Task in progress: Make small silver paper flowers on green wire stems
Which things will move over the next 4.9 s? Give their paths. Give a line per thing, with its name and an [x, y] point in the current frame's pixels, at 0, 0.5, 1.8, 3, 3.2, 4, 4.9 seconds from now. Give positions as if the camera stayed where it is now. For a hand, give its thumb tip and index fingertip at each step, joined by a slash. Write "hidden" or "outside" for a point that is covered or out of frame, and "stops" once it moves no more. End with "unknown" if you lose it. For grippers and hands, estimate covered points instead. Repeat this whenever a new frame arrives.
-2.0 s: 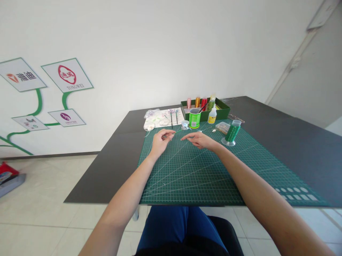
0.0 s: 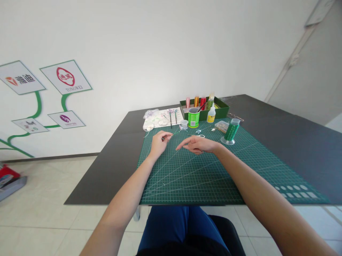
silver paper flower on green wire stem: [182, 127] [184, 131] [189, 138] [191, 144] stops
left hand: [170, 137]/[173, 136] [172, 139]/[176, 138] [176, 142]/[180, 143] [176, 144]/[180, 146] stops
right hand: [184, 148]/[176, 150] [184, 147]/[176, 149] [185, 140]/[176, 137] [190, 137]/[181, 132] [190, 138]/[182, 133] stops

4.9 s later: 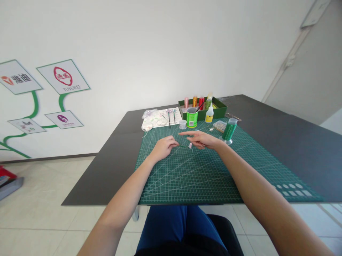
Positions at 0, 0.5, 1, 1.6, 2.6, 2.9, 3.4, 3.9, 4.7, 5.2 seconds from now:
silver paper flower on green wire stem: [190, 145] [190, 145] [191, 146] [189, 137] [186, 131] [184, 129] [183, 128] [181, 126] [177, 126] [173, 132]
left hand: [175, 145]/[179, 147] [176, 144]/[179, 146] [177, 143]/[179, 146] [175, 141]/[178, 142] [175, 139]/[175, 138] [175, 139]/[175, 137] [174, 138]/[175, 134] [173, 138]/[174, 135] [169, 138]/[170, 136] [165, 148]/[168, 144]
right hand: [187, 139]/[179, 135] [187, 139]/[180, 135] [189, 141]/[180, 137] [189, 145]/[179, 141] [187, 144]/[178, 144] [186, 144]/[178, 144] [186, 143]/[178, 144] [185, 143]/[177, 143] [183, 139]/[176, 138] [190, 144]/[184, 143]

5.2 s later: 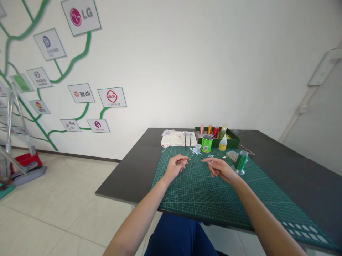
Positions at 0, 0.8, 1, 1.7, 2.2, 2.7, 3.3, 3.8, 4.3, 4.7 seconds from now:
silver paper flower on green wire stem: [195, 151] [199, 164] [207, 172] [223, 181] [219, 177] [216, 171] [215, 163] [213, 168] [207, 158] [206, 156]
left hand: [188, 161]/[189, 160] [187, 180]/[192, 178] [190, 188]/[196, 185] [201, 198]/[210, 197] [196, 192]/[207, 191] [195, 176]/[203, 176] [199, 163]/[205, 165] [199, 168]/[202, 169] [195, 163]/[197, 163] [194, 161]/[196, 161]
right hand: [207, 163]/[201, 162] [200, 191]/[195, 171] [196, 195]/[191, 175] [214, 214]/[203, 200] [224, 224]/[209, 210] [227, 207]/[215, 205] [218, 151]/[209, 150] [206, 152]/[200, 151] [202, 161]/[198, 160] [203, 163]/[197, 164]

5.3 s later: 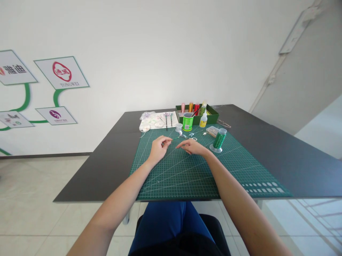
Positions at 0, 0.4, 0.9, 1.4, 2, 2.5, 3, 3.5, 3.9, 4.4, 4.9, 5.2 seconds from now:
silver paper flower on green wire stem: [180, 132] [178, 132] [181, 138] [185, 146] [186, 148] [187, 148] [188, 150] [189, 151] [190, 151] [191, 149] [191, 148] [190, 146]
left hand: [170, 142]/[173, 142] [169, 141]/[172, 141] [169, 144]/[174, 144] [172, 147]/[177, 148] [173, 148]/[178, 149] [173, 149]/[178, 149] [175, 149]/[179, 150] [175, 150]/[179, 151] [176, 149]/[180, 150] [176, 148]/[182, 146] stops
right hand: [182, 148]/[176, 149] [182, 153]/[175, 155] [182, 152]/[174, 153] [184, 148]/[174, 144] [184, 145]/[175, 141] [185, 143]/[176, 140] [186, 142]/[178, 142] stops

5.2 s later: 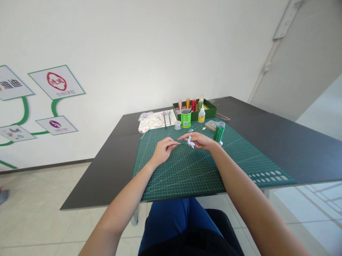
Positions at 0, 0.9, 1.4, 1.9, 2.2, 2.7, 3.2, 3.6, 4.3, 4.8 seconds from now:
silver paper flower on green wire stem: [190, 142] [183, 133] [177, 128] [176, 127] [178, 128] [177, 127] [174, 126] [175, 128] [179, 136] [182, 142]
left hand: [176, 144]/[181, 144] [171, 139]/[175, 139] [166, 138]/[170, 136] [166, 138]/[171, 136] [168, 139]/[172, 136] [168, 138]/[171, 136] [166, 137]/[168, 136] [165, 139]/[168, 137] [166, 143]/[171, 143] [169, 144]/[173, 145]
right hand: [186, 141]/[178, 141] [187, 135]/[183, 131] [191, 129]/[190, 124] [192, 128]/[190, 124] [181, 140]/[175, 129] [176, 140]/[171, 140] [174, 146]/[170, 145] [173, 148]/[168, 148] [173, 147]/[168, 148] [178, 138]/[174, 139]

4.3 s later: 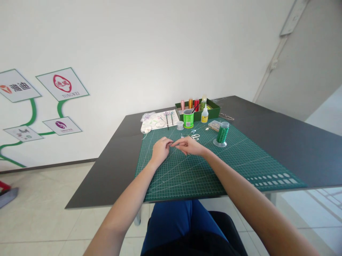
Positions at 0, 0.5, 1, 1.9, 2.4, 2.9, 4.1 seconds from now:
silver paper flower on green wire stem: [182, 137] [184, 142] [187, 146] [194, 154] [196, 150] [194, 144] [185, 131]
left hand: [169, 143]/[174, 143] [171, 145]/[176, 145] [174, 147]/[178, 149] [180, 152]/[183, 154] [182, 151]/[184, 153] [182, 149]/[182, 149] [177, 142]/[176, 140]
right hand: [175, 148]/[171, 148] [181, 138]/[176, 139] [185, 134]/[181, 133] [187, 133]/[182, 131] [187, 133]/[183, 132] [185, 137]/[181, 136] [182, 144]/[178, 145]

